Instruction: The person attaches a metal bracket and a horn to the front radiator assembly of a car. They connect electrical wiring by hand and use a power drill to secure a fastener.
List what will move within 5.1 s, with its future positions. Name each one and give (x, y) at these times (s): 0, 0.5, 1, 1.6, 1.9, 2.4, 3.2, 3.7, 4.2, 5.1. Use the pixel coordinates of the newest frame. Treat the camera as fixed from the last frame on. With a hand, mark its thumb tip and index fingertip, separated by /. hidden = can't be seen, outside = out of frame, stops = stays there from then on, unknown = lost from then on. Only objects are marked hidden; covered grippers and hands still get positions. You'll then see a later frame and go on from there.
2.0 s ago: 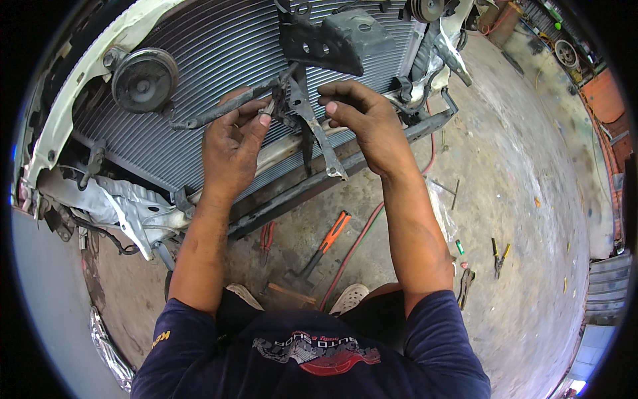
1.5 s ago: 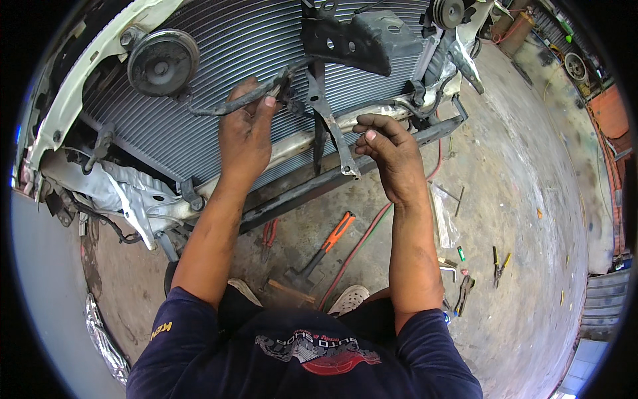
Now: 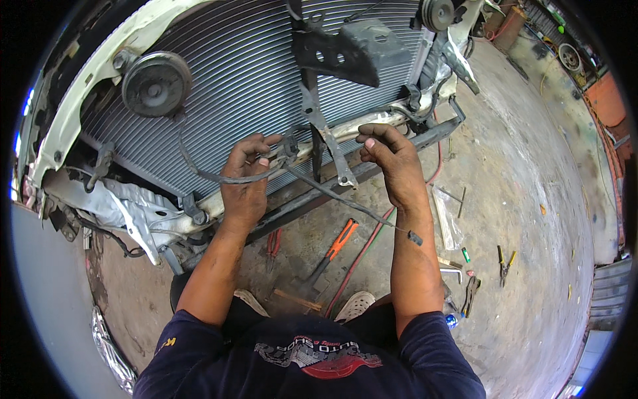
black wiring harness with connectors: (283, 160) (274, 152) (291, 139) (301, 145) (317, 140) (298, 158) (318, 144) (325, 158) (286, 118) (320, 111)
left hand: (268, 157)/(268, 147) (258, 146)/(261, 138) (275, 129)/(275, 115) (287, 125)/(286, 116) (289, 127)/(288, 118) (297, 160)/(302, 151) (327, 154)/(310, 117) (340, 166)/(304, 112) (307, 134)/(300, 112) (307, 123)/(297, 106)
right hand: (365, 140)/(361, 130) (358, 140)/(359, 129) (335, 155)/(331, 130) (337, 153)/(336, 130) (347, 154)/(345, 127) (322, 254)/(308, 214) (312, 217)/(312, 173) (299, 230)/(322, 181) (367, 194)/(394, 150) (371, 85)/(357, 96)

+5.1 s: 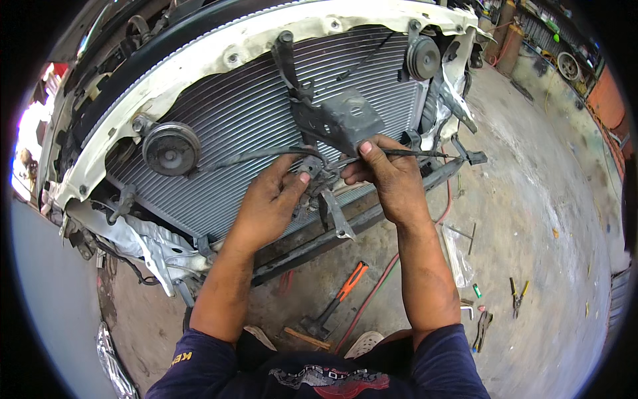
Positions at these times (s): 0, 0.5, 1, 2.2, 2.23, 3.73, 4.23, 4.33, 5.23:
black wiring harness with connectors: (321, 168) (322, 176) (268, 205) (295, 231) (301, 234) (327, 186) (327, 173) (326, 172) (331, 177)
left hand: (309, 179)/(302, 161) (310, 182)/(308, 178) (311, 220)/(305, 194) (301, 241)/(305, 215) (301, 242)/(305, 215) (315, 203)/(320, 170) (328, 190)/(318, 167) (329, 191)/(317, 169) (317, 185)/(323, 164)
right hand: (366, 142)/(354, 152) (348, 186)/(346, 166) (263, 222)/(252, 170) (284, 235)/(295, 225) (306, 235)/(317, 225) (416, 164)/(406, 158) (421, 133)/(412, 127) (418, 136)/(410, 130) (325, 190)/(337, 155)

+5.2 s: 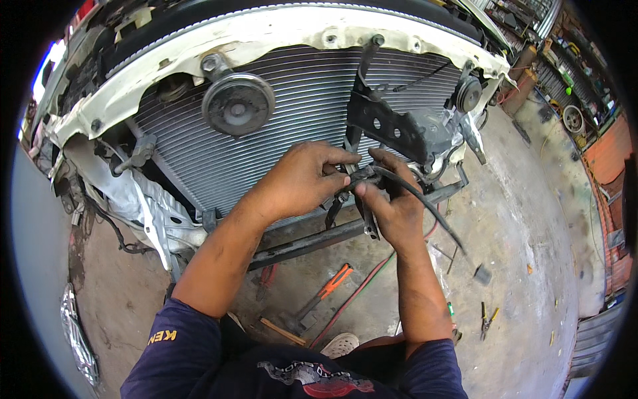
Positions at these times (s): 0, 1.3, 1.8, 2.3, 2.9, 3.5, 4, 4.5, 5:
black wiring harness with connectors: (363, 176) (354, 179) (353, 181) (363, 170) (379, 170) (366, 164) (363, 169) (359, 172) (357, 166)
left hand: (348, 180)/(355, 162) (367, 154)/(360, 167) (368, 155)/(354, 165) (363, 191)/(356, 162) (355, 176)/(362, 161) (256, 149)/(245, 126) (233, 151)/(214, 103) (214, 132)/(220, 101) (216, 134)/(214, 97)
right hand: (358, 186)/(373, 156) (376, 162)/(377, 165) (373, 163)/(373, 167) (414, 148)/(407, 148) (340, 213)/(347, 190) (291, 170)/(290, 160) (263, 153)/(268, 133) (258, 155)/(270, 139) (255, 154)/(263, 144)

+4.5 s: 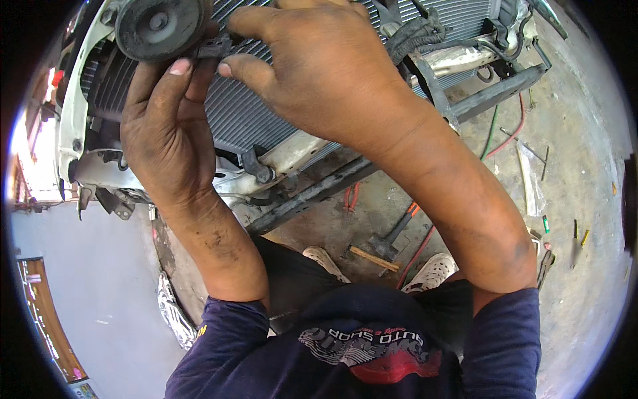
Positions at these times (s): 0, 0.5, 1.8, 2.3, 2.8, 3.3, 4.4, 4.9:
black wiring harness with connectors: (414, 35) (410, 34) (374, 42) (415, 29) (376, 19) (403, 20) (407, 36) (394, 38)
left hand: (175, 64)/(174, 31) (181, 65)/(169, 34) (202, 70)/(195, 49) (209, 64)/(210, 31) (201, 66)/(200, 19) (221, 64)/(216, 30) (233, 71)/(242, 45) (408, 56)/(396, 20)
right hand: (248, 58)/(260, 35) (245, 60)/(255, 44) (240, 83)/(238, 78) (250, 68)/(250, 59) (247, 60)/(243, 36) (240, 42)/(237, 14) (351, 130)/(354, 56) outside/(444, 2)

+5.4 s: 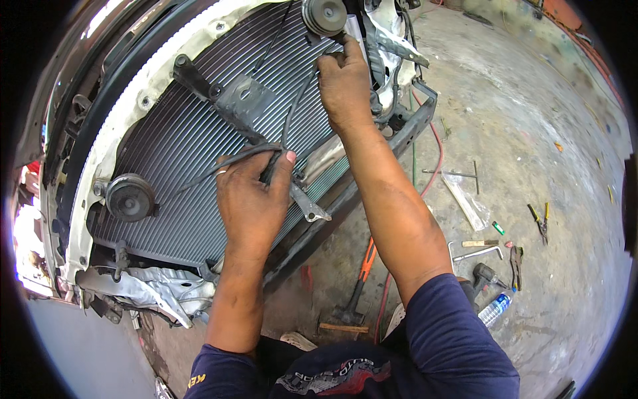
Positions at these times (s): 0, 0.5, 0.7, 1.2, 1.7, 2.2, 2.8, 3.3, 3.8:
black wiring harness with connectors: (276, 155) (264, 164) (262, 162) (263, 164) (261, 168) (264, 165) stops
left hand: (292, 161)/(277, 154) (250, 204)/(224, 173) (244, 153)/(189, 77) (240, 183)/(205, 126) (229, 170)/(198, 92) (175, 138)/(194, 92) (172, 40)/(160, 11) (185, 33)/(175, 5) (168, 37)/(159, 6)
right hand: (320, 57)/(331, 39) (317, 56)/(319, 48) (308, 58)/(313, 55) (304, 55)/(308, 59) (298, 54)/(304, 60) (294, 55)/(302, 60) (291, 56)/(300, 61) (299, 54)/(304, 62) (305, 53)/(312, 56)

